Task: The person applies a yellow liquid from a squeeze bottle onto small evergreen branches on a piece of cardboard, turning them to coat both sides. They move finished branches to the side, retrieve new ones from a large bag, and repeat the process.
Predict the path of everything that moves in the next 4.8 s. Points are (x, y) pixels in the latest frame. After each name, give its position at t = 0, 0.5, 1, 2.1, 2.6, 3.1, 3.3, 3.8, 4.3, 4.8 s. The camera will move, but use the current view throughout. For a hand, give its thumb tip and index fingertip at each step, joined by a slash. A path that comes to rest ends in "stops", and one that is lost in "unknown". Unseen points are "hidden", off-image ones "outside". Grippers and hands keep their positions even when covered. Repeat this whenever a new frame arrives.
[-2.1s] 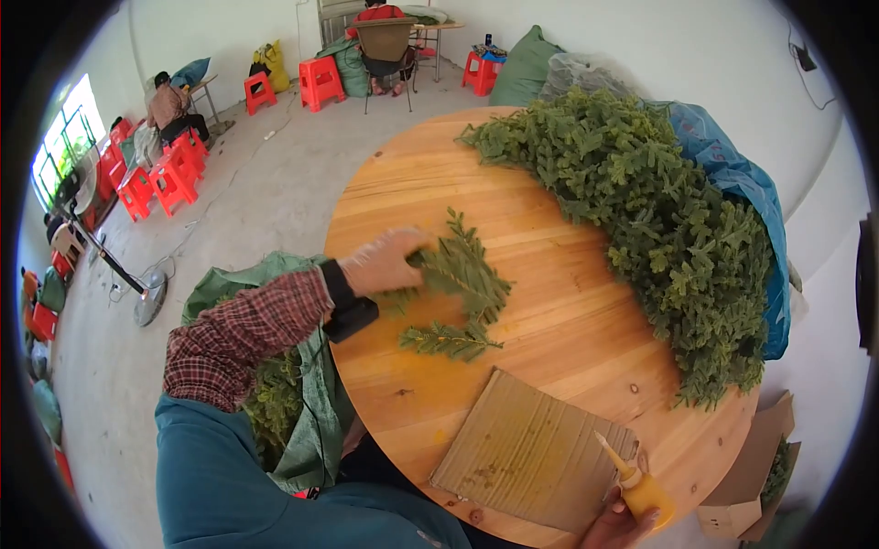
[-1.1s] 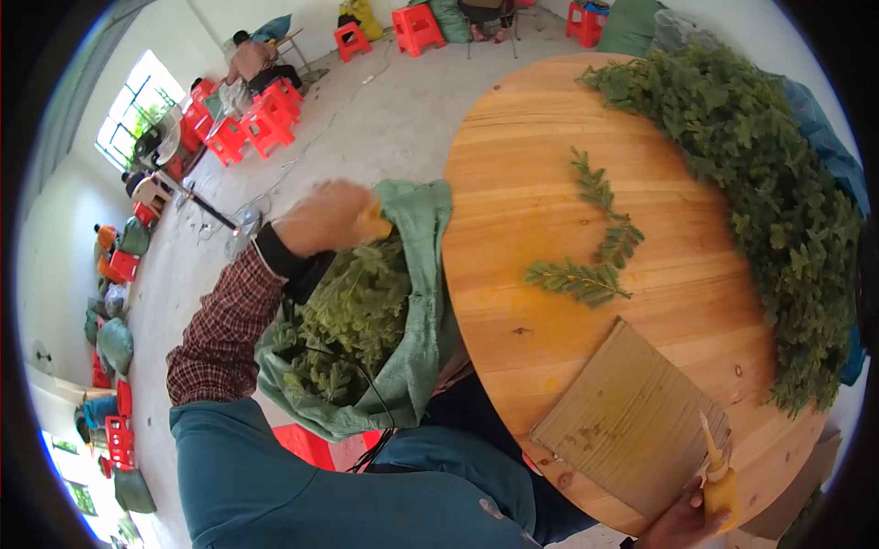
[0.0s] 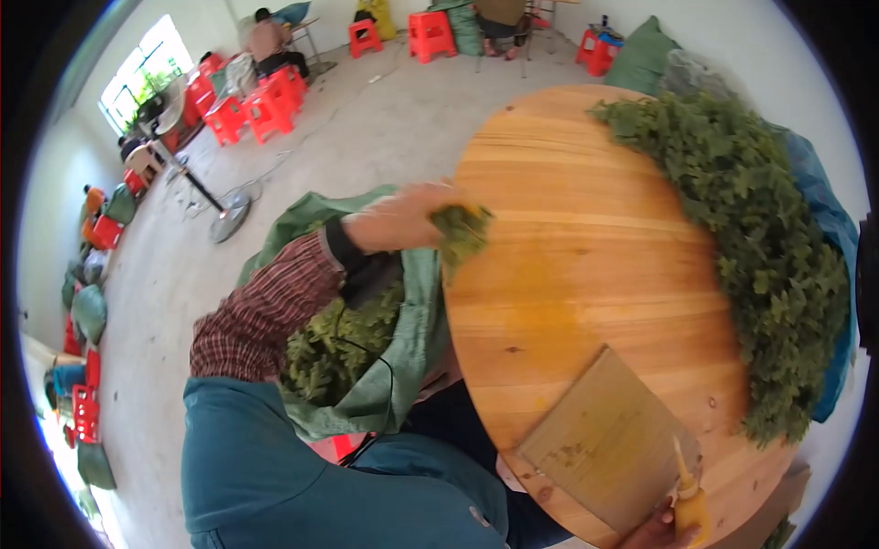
yellow squeeze bottle: (691, 512) (688, 501) (690, 509) (696, 525) (696, 526) (696, 525) (696, 526) (689, 531) (675, 525) (675, 514)
large clump of evergreen branches: hidden hidden hidden (803, 336) (775, 313) (703, 305) stops
small evergreen sprig: hidden hidden hidden hidden hidden hidden hidden (692, 408) (623, 432) (632, 419)
left hand: (450, 246)/(475, 214) (378, 362)/(388, 333) (394, 348)/(396, 325) (738, 343)/(786, 280) (753, 309)/(776, 304) (670, 269)/(710, 253) (681, 272)/(708, 255) (672, 393)/(692, 383) (630, 399)/(666, 339) (580, 428)/(613, 390)
right hand: (697, 537)/(703, 505) (693, 521)/(705, 502) (696, 530)/(701, 500) (696, 544)/(699, 517) outside/(699, 527) (699, 548)/(706, 523) outside/(706, 524) outside/(700, 529) outside/(688, 517) (669, 545)/(682, 512)

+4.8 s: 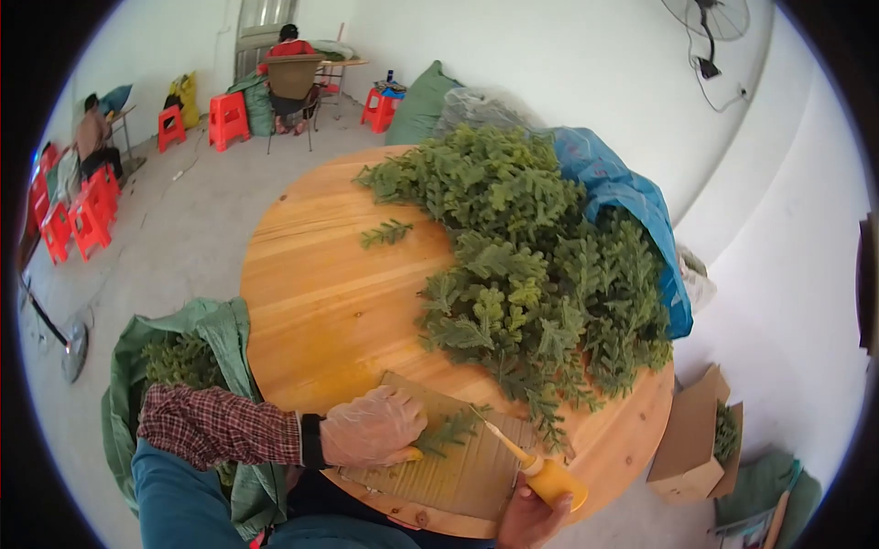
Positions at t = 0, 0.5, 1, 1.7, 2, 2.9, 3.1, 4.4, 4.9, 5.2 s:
yellow squeeze bottle: (552, 482) (551, 489) (561, 492) (518, 481) (530, 485) (494, 474) (496, 477) (497, 486) (512, 506) (522, 520)
small evergreen sprig: (450, 431) (417, 418) (441, 423) (441, 418) (445, 419) (439, 413) (440, 415) hidden (442, 414) (444, 413)
left hand: (410, 456)/(422, 416) (375, 465)/(373, 421) (406, 449)/(434, 409) (408, 457)/(429, 423) stops
right hand: (566, 506)/(559, 477) (576, 502)/(564, 477) (580, 509)/(574, 480) (503, 496)/(528, 467) (520, 502)/(546, 468) (454, 489)/(523, 463) (458, 489)/(525, 464) (460, 500)/(525, 474) (469, 518)/(540, 494) (481, 531)/(548, 509)

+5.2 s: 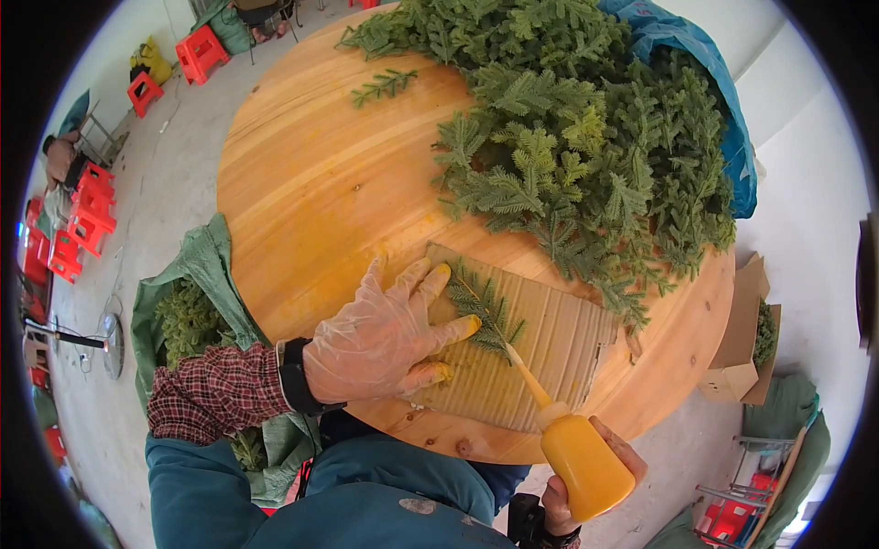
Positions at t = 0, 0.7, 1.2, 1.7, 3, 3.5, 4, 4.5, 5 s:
yellow squeeze bottle: (585, 464) (576, 444) (593, 472) (615, 481) (605, 397) (606, 398) (606, 400) stops
small evergreen sprig: (482, 306) (479, 307) (484, 310) (478, 312) (367, 214) (353, 215) (334, 215) stops
small evergreen sprig: hidden hidden hidden hidden hidden (484, 156) (418, 137) (419, 317) (437, 338)
left hand: (436, 375)/(470, 323) (435, 373)/(469, 323) (434, 373)/(470, 323) (434, 363)/(464, 310) (332, 220)/(343, 181) (448, 181)/(466, 149) (388, 169)/(391, 132) (432, 402)/(431, 368) (399, 374)/(417, 333)
right hand: (534, 482)/(616, 445) (524, 464)/(609, 423) (565, 499)/(611, 438) (595, 501)/(630, 445) (622, 427)/(610, 384) (614, 426)/(606, 385) (614, 424)/(604, 385) (626, 421)/(617, 384) (618, 432)/(611, 387)

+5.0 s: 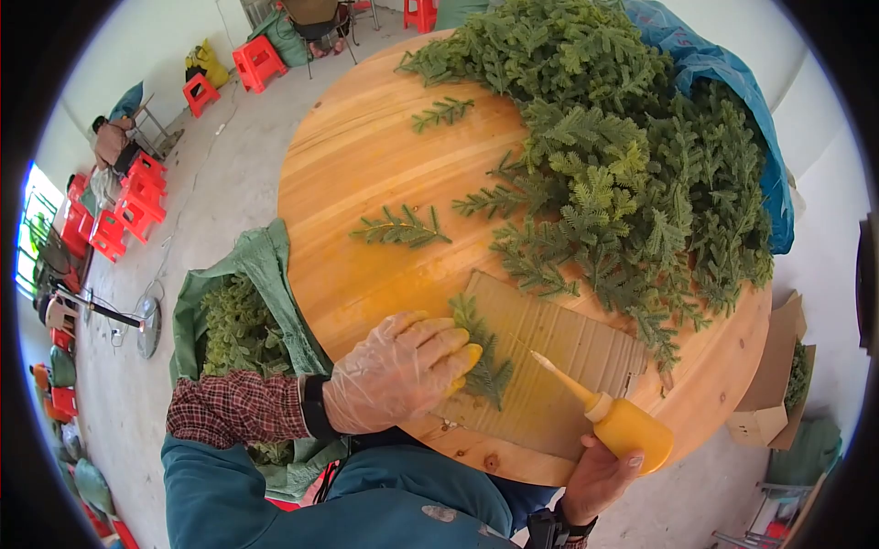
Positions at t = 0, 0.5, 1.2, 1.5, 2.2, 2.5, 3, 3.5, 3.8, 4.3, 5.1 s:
yellow squeeze bottle: (630, 432) (613, 440) (568, 445) (571, 459) (576, 479) (580, 495) (593, 520) (615, 524) (641, 491) (637, 459) (667, 486)
small evergreen sprig: (481, 354) (496, 365) (491, 356) (491, 355) (492, 358) (494, 358) (492, 357) (491, 358) (403, 257) (364, 257) (364, 257)
small evergreen sprig: (442, 114) (442, 114) (442, 114) (442, 114) (442, 114) (442, 114) (442, 114) (442, 114) (442, 114) (442, 114) (517, 352)
left hand: (441, 385)/(463, 348) (453, 390)/(479, 355) (448, 381)/(475, 352) (447, 379)/(473, 352) (449, 372)/(468, 349) (446, 394)/(468, 348) (449, 384)/(460, 351) (452, 358)/(456, 349) (362, 274)/(360, 254) (413, 125)/(403, 115) (476, 298)/(494, 272)
right hand: (641, 459)/(639, 415) (601, 472)/(635, 412) (514, 472)/(603, 420) (520, 477)/(603, 438) (526, 494)/(612, 459) (533, 519)/(611, 464) (553, 546)/(620, 482) (586, 541)/(634, 491) (631, 521)/(652, 472) (631, 481)/(644, 446) (674, 507)/(678, 472)

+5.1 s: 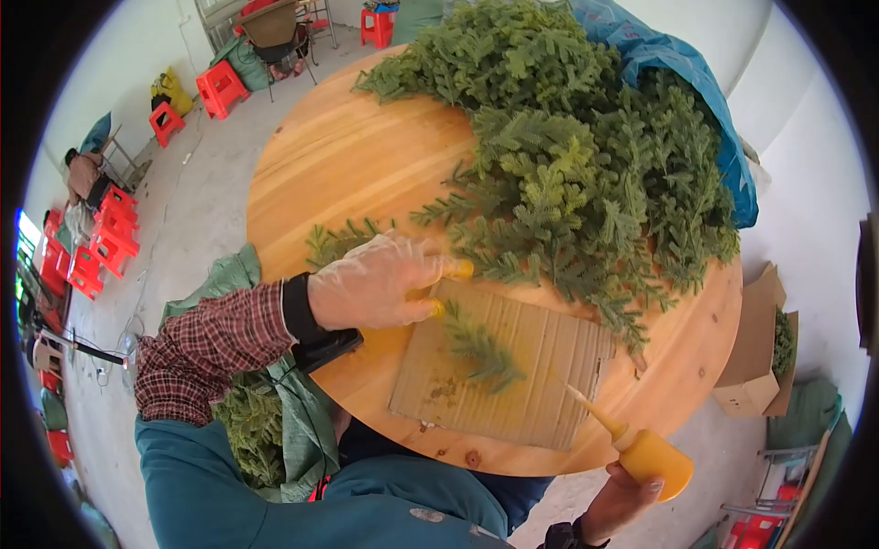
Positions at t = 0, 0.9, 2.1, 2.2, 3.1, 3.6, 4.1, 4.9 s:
yellow squeeze bottle: (654, 463) (615, 465) (598, 485) (591, 484) (527, 473) (531, 494) (556, 517) (611, 541)
small evergreen sprig: (481, 347) (478, 375) (492, 373) (491, 372) stops
left hand: (436, 300)/(450, 275) (434, 412)/(460, 379) (468, 399)/(473, 326) (473, 393)/(475, 320) (473, 392)/(473, 318) (474, 392)/(473, 316) (471, 392)/(474, 317) (470, 387)/(479, 310)
right hand: (665, 482)/(664, 448) (612, 496)/(622, 439) (567, 517)/(629, 449) (547, 518)/(622, 452) (467, 484)/(560, 461) (471, 510)/(573, 477) (515, 536)/(597, 495) outside/(642, 518)

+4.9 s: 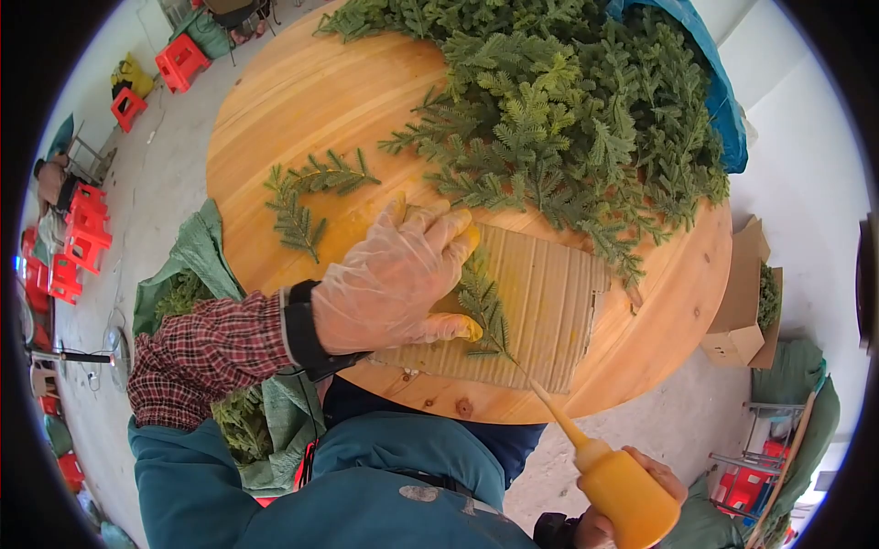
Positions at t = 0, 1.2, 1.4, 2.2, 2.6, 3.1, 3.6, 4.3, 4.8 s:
yellow squeeze bottle: (626, 495) (663, 413) (668, 414) (658, 419) (595, 390) (564, 369) (575, 388) (605, 428) (619, 437)
small evergreen sprig: (482, 302) hidden hidden (323, 156) stops
small evergreen sprig: (413, 139) (422, 135) (426, 104) (455, 285) (452, 277) (454, 276) stops
left hand: (456, 326)/(460, 237) (395, 135)/(387, 114) (381, 109)/(372, 95) (424, 336)/(457, 302) (420, 334)/(448, 298) stops
right hand: (592, 527)/(655, 468) (669, 434)/(676, 396) (671, 432)/(673, 394) (663, 449)/(664, 388) (573, 423)/(616, 350) (515, 402)/(598, 340) (524, 417)/(607, 360) (573, 454)/(633, 395) (593, 462)/(643, 407)

